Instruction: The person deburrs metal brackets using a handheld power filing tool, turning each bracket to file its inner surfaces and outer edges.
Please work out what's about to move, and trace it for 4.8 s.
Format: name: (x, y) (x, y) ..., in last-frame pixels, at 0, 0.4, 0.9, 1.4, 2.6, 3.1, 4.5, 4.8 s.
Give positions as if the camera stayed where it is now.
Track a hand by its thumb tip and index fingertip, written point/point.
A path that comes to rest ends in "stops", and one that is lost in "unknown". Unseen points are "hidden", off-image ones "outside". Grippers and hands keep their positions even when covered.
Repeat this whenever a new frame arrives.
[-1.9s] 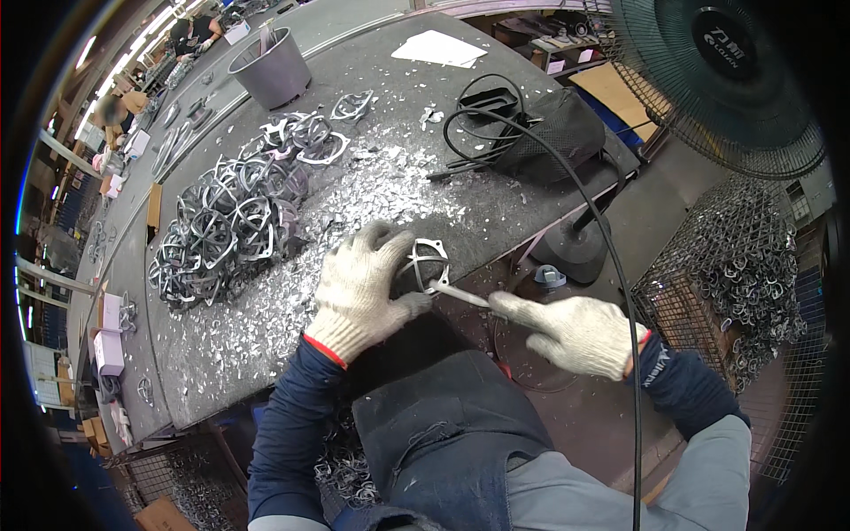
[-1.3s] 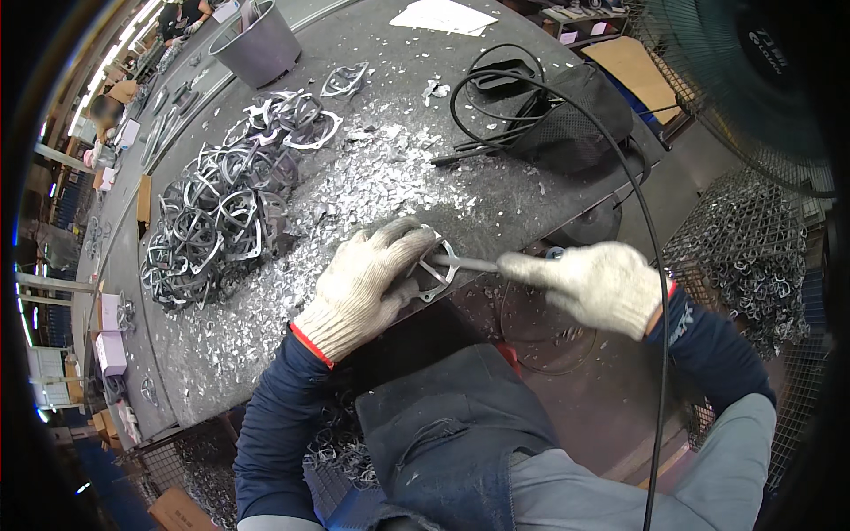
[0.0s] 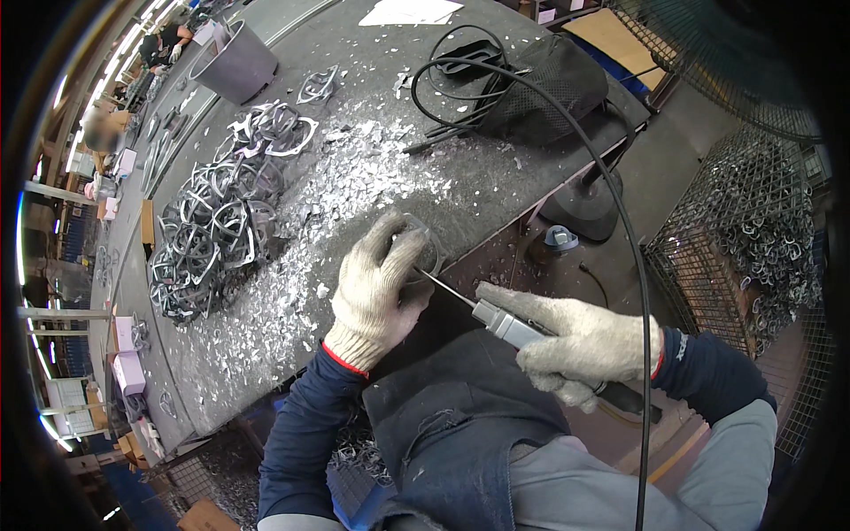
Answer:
handheld power filing tool: (531, 340) (544, 297) (533, 216) (530, 217) (555, 287) (539, 234) (545, 272) (541, 229)
left hand: (417, 288)/(421, 235) (423, 288)/(419, 223) (412, 297)/(414, 222) (405, 302)/(411, 222) (409, 297)/(394, 216) (409, 308)/(411, 230) (416, 241)/(434, 229) (421, 234)/(441, 234)
right hand: (523, 361)/(490, 295) (544, 321)/(496, 275) (529, 241)/(476, 231) (524, 256)/(490, 225) (565, 314)/(516, 257) (550, 245)/(495, 234) (549, 288)/(486, 273) (540, 260)/(496, 242)

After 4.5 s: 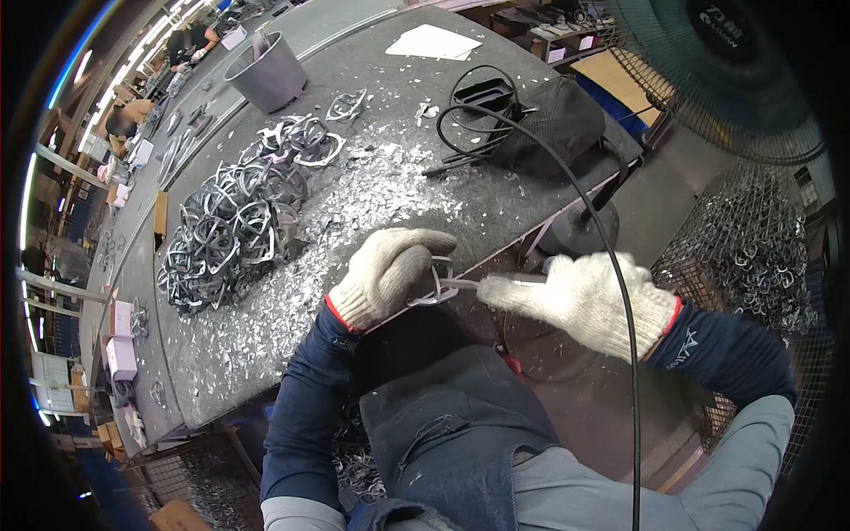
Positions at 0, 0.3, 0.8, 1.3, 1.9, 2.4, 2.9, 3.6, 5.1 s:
handheld power filing tool: (542, 284) (540, 246) (546, 256) (567, 280) (559, 296) (552, 297) (546, 294) (545, 294) (540, 324)
silver metal bracket: (436, 280) (434, 275) (430, 277) (426, 274) (424, 274) (422, 272) (420, 273) (421, 276) (420, 288)
left hand: (431, 251)/(445, 244) (435, 244)/(451, 249) (432, 244)/(447, 248) (428, 240)/(445, 248) (424, 240)/(445, 249) (424, 236)/(444, 250) (421, 238)/(444, 249) (426, 240)/(446, 251) (428, 264)/(452, 260)
right hand: (544, 299)/(490, 283) (537, 273)/(500, 256) (550, 263)/(501, 256) (560, 296)/(526, 276) (554, 304)/(523, 283) (551, 301)/(518, 288) (547, 299)/(514, 288) (545, 303)/(511, 294) (550, 349)/(505, 301)

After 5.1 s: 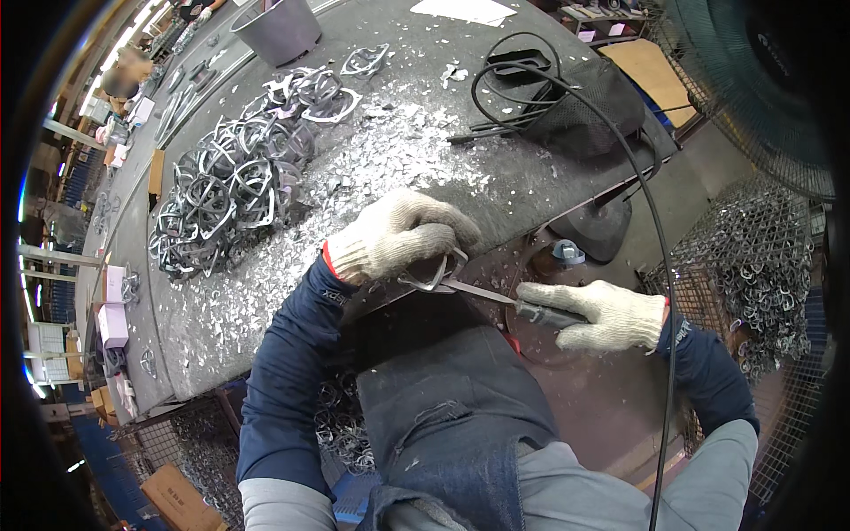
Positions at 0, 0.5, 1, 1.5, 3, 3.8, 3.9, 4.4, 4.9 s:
handheld power filing tool: (558, 316) (558, 295) (555, 252) (552, 267) (568, 255) (550, 261) (548, 259) (551, 255) (542, 310)
silver metal bracket: (436, 267) (430, 249) (431, 248) (435, 245) (424, 233) (422, 246) (420, 244) (413, 238) (419, 260)
left hand: (447, 242)/(473, 238) (430, 237)/(452, 211) (412, 253)/(428, 202) (416, 251)/(430, 199) (419, 232)/(453, 198) (406, 244)/(440, 203) (406, 239)/(441, 199) (406, 233)/(441, 199) (403, 265)/(440, 217)
right hand: (566, 344)/(523, 287) (557, 321)/(519, 270) (566, 260)/(515, 248) (565, 297)/(511, 239) (570, 283)/(511, 234) (557, 274)/(506, 261) (556, 272)/(507, 259) (559, 273)/(507, 255) (538, 339)/(501, 281)

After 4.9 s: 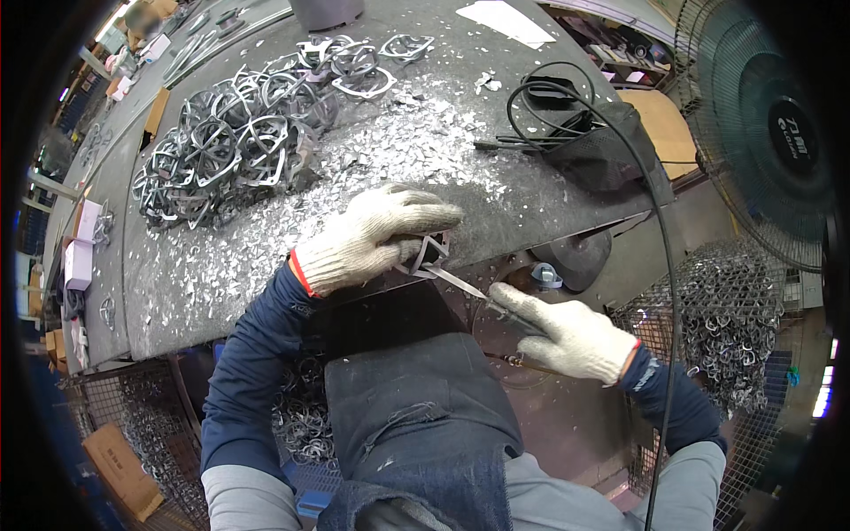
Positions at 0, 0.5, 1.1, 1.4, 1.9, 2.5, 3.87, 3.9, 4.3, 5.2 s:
handheld power filing tool: (531, 324) (508, 347) (539, 309) (528, 309) (529, 299) (519, 347) (530, 340) (528, 337) (538, 334) (527, 325)
silver metal bracket: (425, 254) (424, 250) (420, 245) (420, 247) (420, 242) (426, 236) (424, 229) (424, 230) (429, 226) (425, 239)
left hand: (408, 255)/(455, 215) (418, 285)/(435, 208) (405, 278)/(425, 201) (403, 284)/(425, 203) (405, 282)/(412, 208) (405, 283)/(422, 223) (412, 271)/(433, 214) (412, 270)/(433, 214) (418, 265)/(437, 212) (407, 260)/(421, 210)
right hand: (524, 350)/(495, 290) (500, 364)/(482, 300) (540, 334)/(509, 274) (531, 331)/(497, 278) (531, 321)/(494, 268) (517, 373)/(493, 300) (524, 354)/(503, 272) (521, 356)/(500, 272) (533, 350)/(512, 280) (523, 342)/(502, 278)

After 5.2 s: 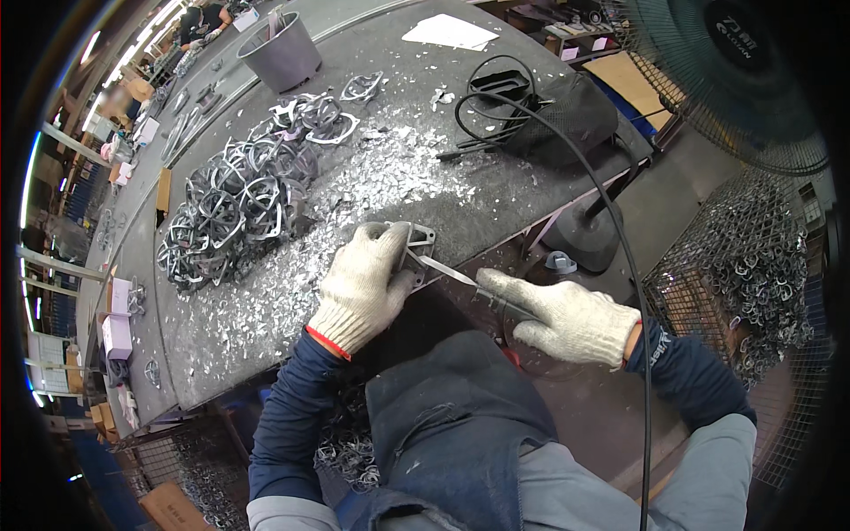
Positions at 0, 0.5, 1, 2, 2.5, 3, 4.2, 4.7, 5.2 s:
handheld power filing tool: (523, 311) (522, 306) (513, 330) (509, 329) (525, 250) (513, 337) (514, 314) (513, 336) (515, 346)
right hand: (523, 328)/(490, 272) (522, 329)/(485, 280) (508, 347)/(486, 285) (504, 346)/(481, 286) (528, 264)/(476, 241) (508, 352)/(488, 290) (519, 337)/(482, 285) (508, 352)/(481, 294) (508, 363)/(485, 300)

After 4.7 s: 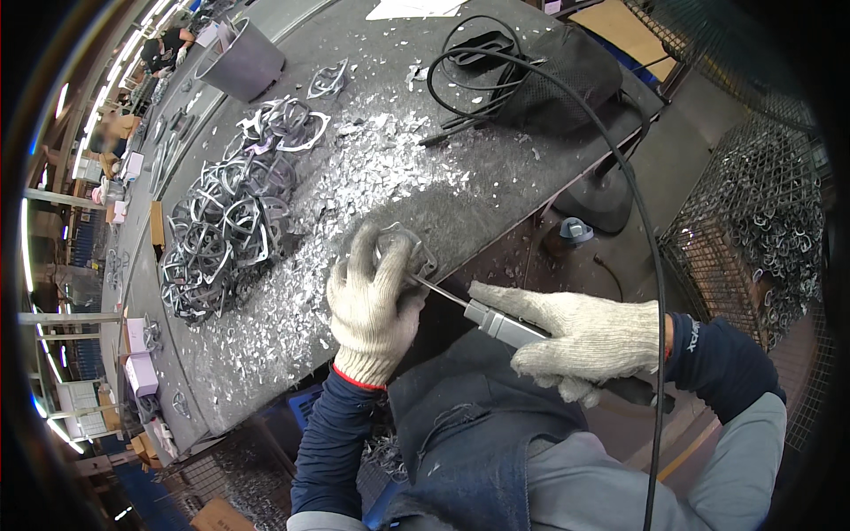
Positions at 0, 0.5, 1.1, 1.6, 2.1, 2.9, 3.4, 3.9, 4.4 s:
handheld power filing tool: (529, 339) (532, 350) (551, 272) (545, 220) (526, 200) (534, 311) (540, 310) (538, 316) (549, 250)
left hand: (409, 293)/(403, 240) (407, 291)/(407, 239) (410, 283)/(388, 220) (404, 278)/(400, 217) (395, 281)/(400, 220) (410, 299)/(408, 231) (406, 301)/(392, 229) (423, 299)/(400, 247) (413, 288)/(381, 236)
right hand: (524, 362)/(490, 291) (525, 373)/(496, 298) (554, 285)/(497, 252) (538, 235)/(472, 222) (530, 222)/(472, 211) (542, 330)/(487, 279) (546, 339)/(498, 288) (545, 350)/(509, 276) (556, 271)/(502, 243)

